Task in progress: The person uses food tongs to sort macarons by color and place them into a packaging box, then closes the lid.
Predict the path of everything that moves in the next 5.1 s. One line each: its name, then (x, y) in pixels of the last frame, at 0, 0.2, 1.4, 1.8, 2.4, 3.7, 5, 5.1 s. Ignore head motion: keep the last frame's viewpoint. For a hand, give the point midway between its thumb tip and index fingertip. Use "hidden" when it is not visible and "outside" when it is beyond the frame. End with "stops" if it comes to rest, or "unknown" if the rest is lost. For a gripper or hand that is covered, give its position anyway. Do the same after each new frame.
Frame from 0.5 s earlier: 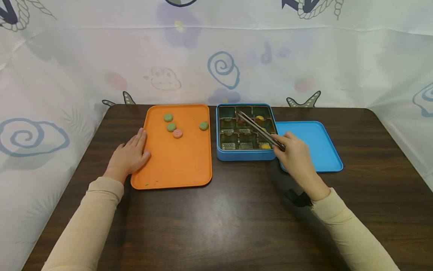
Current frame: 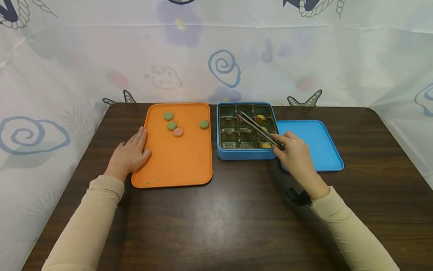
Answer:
metal food tongs: (261, 130) (262, 130) (219, 127) (200, 132) (190, 139) (189, 140) (232, 130) (240, 130)
right hand: (267, 140) (267, 140) (225, 134) (206, 140) (194, 146) (193, 148) (238, 139) (247, 139)

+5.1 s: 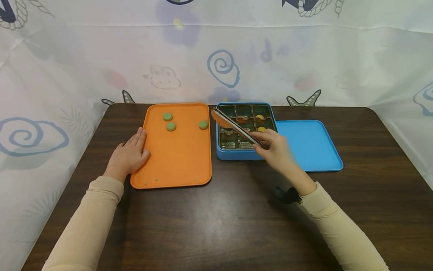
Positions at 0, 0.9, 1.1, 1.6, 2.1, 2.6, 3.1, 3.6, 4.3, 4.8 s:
metal food tongs: (239, 130) (268, 143) (268, 143) (256, 141) (231, 132) (215, 125) (208, 127) (206, 128) (203, 131) (207, 124)
pink macaron: hidden (246, 129) (244, 145) stops
green macaron: (204, 125) (204, 125) (204, 125) (204, 125) (204, 125) (204, 125) (204, 125) (204, 125) (196, 127) (198, 117)
right hand: (246, 140) (275, 155) (275, 154) (262, 149) (238, 140) (219, 131) (212, 131) (208, 133) (207, 134) (213, 129)

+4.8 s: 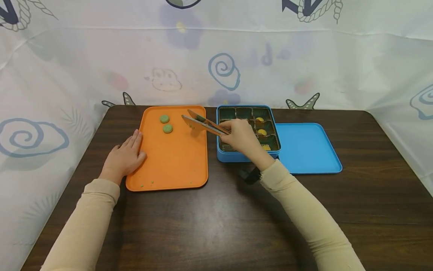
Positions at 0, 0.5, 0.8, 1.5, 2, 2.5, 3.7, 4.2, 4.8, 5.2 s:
metal food tongs: (208, 126) (231, 112) (244, 112) (247, 114) (241, 114) (224, 122) (191, 132) (189, 133) stops
green macaron: (200, 119) (221, 101) (234, 102) (229, 120) stops
green macaron: (168, 129) (168, 129) (168, 129) (168, 129) (168, 129) (168, 129) (168, 129) (168, 129) (182, 130) (181, 130)
orange tray: (170, 148) (170, 148) (170, 148) (170, 148) (170, 148) (170, 148) hidden (179, 147) stops
right hand: (214, 131) (236, 118) (249, 119) (252, 122) (246, 122) (228, 127) (195, 138) (191, 139) (189, 141) (189, 142)

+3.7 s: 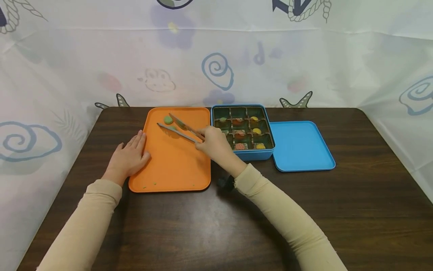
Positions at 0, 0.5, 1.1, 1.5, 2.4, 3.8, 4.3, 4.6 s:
metal food tongs: (185, 132) (183, 133) (181, 135) (181, 136) (204, 119) (242, 126) (242, 125) (235, 120)
green macaron: (173, 129) (173, 129) (174, 129) (173, 130) (189, 108) (227, 113) (223, 133) (223, 133)
right hand: (189, 139) (185, 139) (183, 141) (184, 142) (211, 128) (248, 137) (249, 134) (240, 130)

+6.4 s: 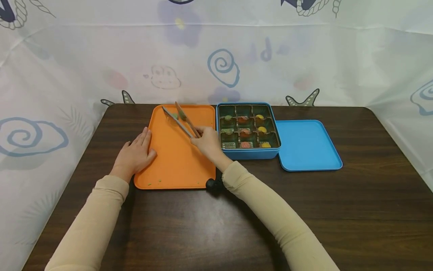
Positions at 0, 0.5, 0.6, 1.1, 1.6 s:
green macaron: (174, 117) (174, 117) (174, 117) (173, 115) (168, 105)

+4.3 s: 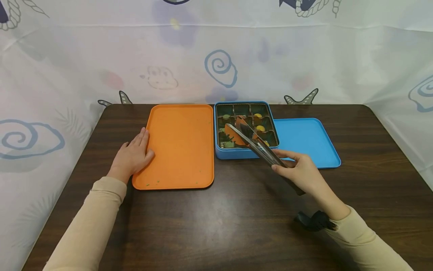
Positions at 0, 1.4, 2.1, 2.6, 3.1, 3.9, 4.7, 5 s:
metal food tongs: (265, 152) (301, 135) (369, 133) (375, 140) (374, 145) stops
right hand: (266, 158) (305, 140) (367, 138) (378, 147) (377, 150) (377, 153) (351, 143) (333, 155)

